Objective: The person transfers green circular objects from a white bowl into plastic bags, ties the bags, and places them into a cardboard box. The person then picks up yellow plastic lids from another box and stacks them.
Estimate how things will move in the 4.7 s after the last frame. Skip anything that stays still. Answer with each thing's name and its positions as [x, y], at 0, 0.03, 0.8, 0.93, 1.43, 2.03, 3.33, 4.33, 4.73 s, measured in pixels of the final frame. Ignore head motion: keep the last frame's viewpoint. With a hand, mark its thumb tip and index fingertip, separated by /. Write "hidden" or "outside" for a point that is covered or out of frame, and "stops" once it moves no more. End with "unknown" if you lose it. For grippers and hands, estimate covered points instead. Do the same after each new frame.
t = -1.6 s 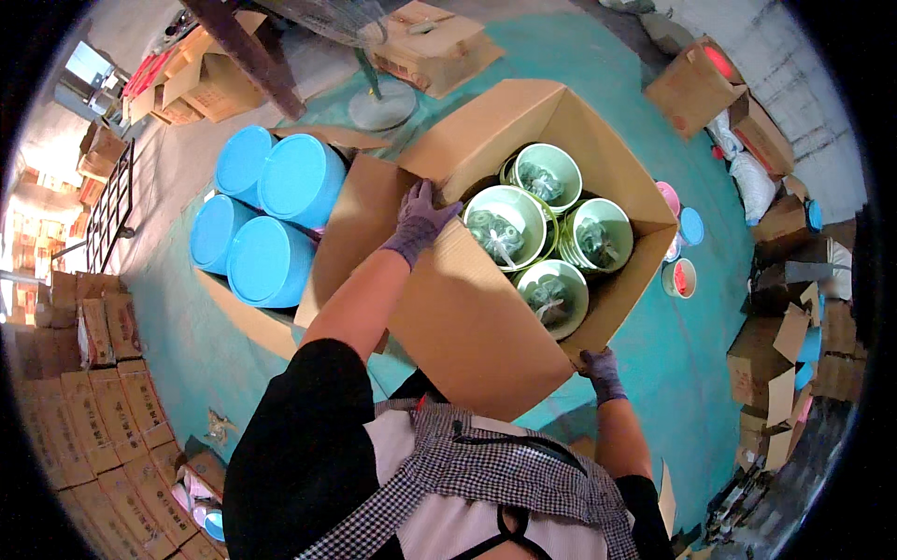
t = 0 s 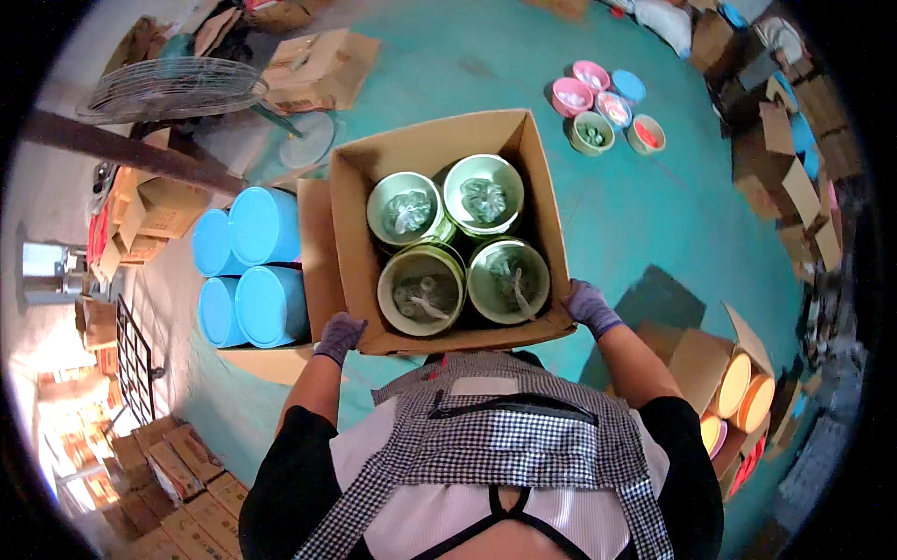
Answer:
cardboard box of green buckets: [446, 235] [440, 233] [518, 340] stops
stack of orange plastic lids: hidden hidden hidden hidden hidden outside [682, 546] [682, 555] outside
left hand: [362, 318]/[355, 318] [353, 321]/[346, 322] [457, 300]/[465, 290] [535, 350]/[529, 336] [620, 511]/[620, 500] [668, 508]/[665, 508] [674, 536]/[672, 529] [684, 531]/[675, 528] [698, 545]/[692, 544]
right hand: [564, 289]/[569, 281] [559, 293]/[565, 286] [544, 477]/[546, 477] [550, 520]/[554, 517] [554, 554]/[559, 550] outside [660, 555]/[661, 547] [665, 559]/outside outside

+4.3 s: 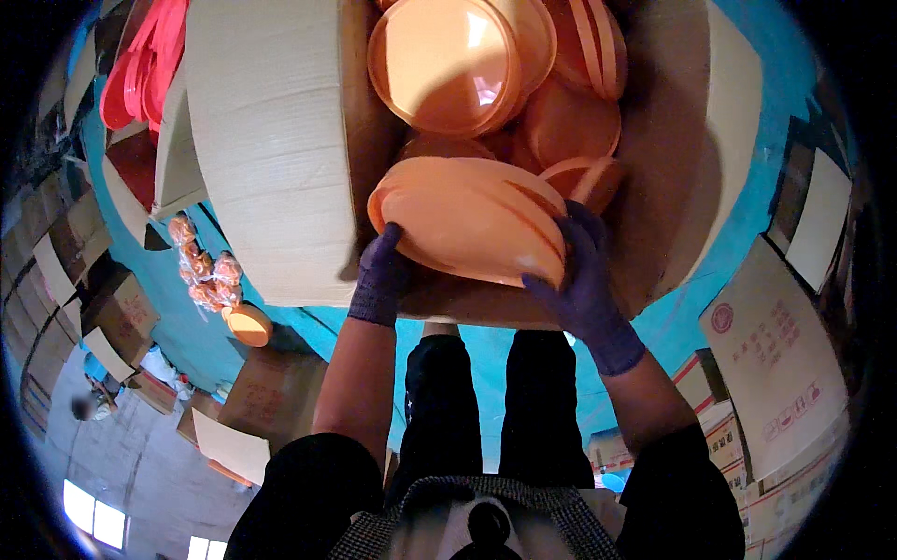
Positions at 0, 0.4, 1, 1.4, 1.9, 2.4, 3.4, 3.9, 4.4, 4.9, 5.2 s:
stack of orange plastic lids: [469, 221] [393, 543] hidden hidden outside outside outside outside outside outside [285, 531]
small stack of orange plastic lids: hidden hidden hidden hidden hidden hidden hidden hidden [142, 461] [225, 472] [225, 472]
left hand: [387, 222]/[415, 210] [321, 292]/[367, 240] outside outside outside outside outside outside/[283, 559] [293, 559]/[280, 547] [286, 529]/[282, 517] [305, 511]/[302, 497]
right hand: [527, 276]/[560, 210] [507, 519]/[567, 384] unknown

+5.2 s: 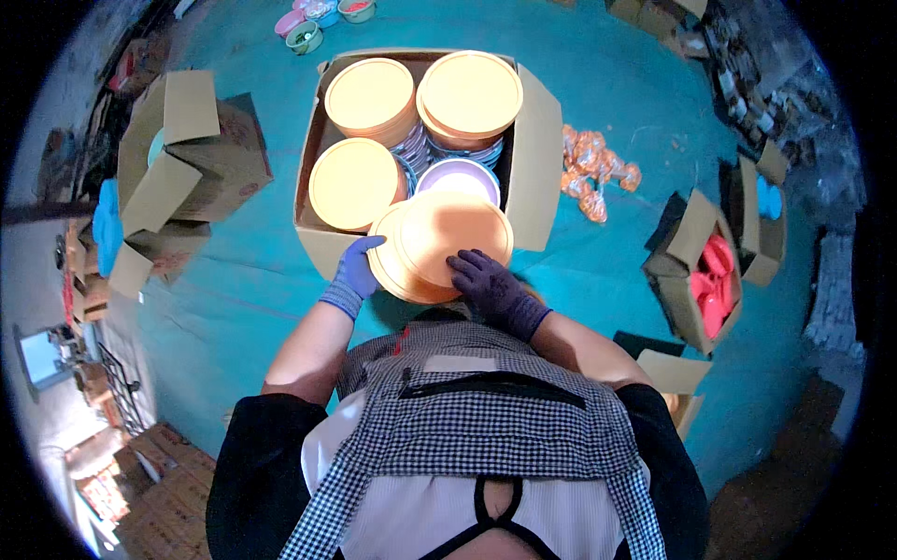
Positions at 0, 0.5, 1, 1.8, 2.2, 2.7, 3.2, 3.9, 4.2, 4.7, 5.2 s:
stack of orange plastic lids: [442, 245] [426, 239] [448, 201] [458, 203] [424, 197] hidden hidden hidden hidden hidden [492, 173]
tall stack of orange plastic lids: [544, 175] [544, 175] [544, 175] [544, 175] [544, 175] [522, 176] [522, 156] [513, 147] [513, 149] [583, 220] [601, 297]
left hand: [380, 234]/[401, 229] [382, 238]/[380, 227] [424, 194]/[420, 180] [461, 205]/[442, 165] [434, 233]/[420, 182] [440, 228]/[413, 188] [438, 228]/[410, 195] [429, 220]/[407, 198] [428, 213]/[409, 194] [434, 200]/[422, 189] [501, 254]/[506, 208]
right hand: [464, 292]/[460, 277] [444, 296]/[442, 280] [525, 268]/[546, 249] [494, 237]/[513, 230] [545, 201]/[554, 202] [536, 189]/[534, 197] [538, 158]/[547, 162] [521, 156]/[524, 157] [525, 158]/[525, 158] [599, 239]/[600, 235] [618, 339]/[612, 335]

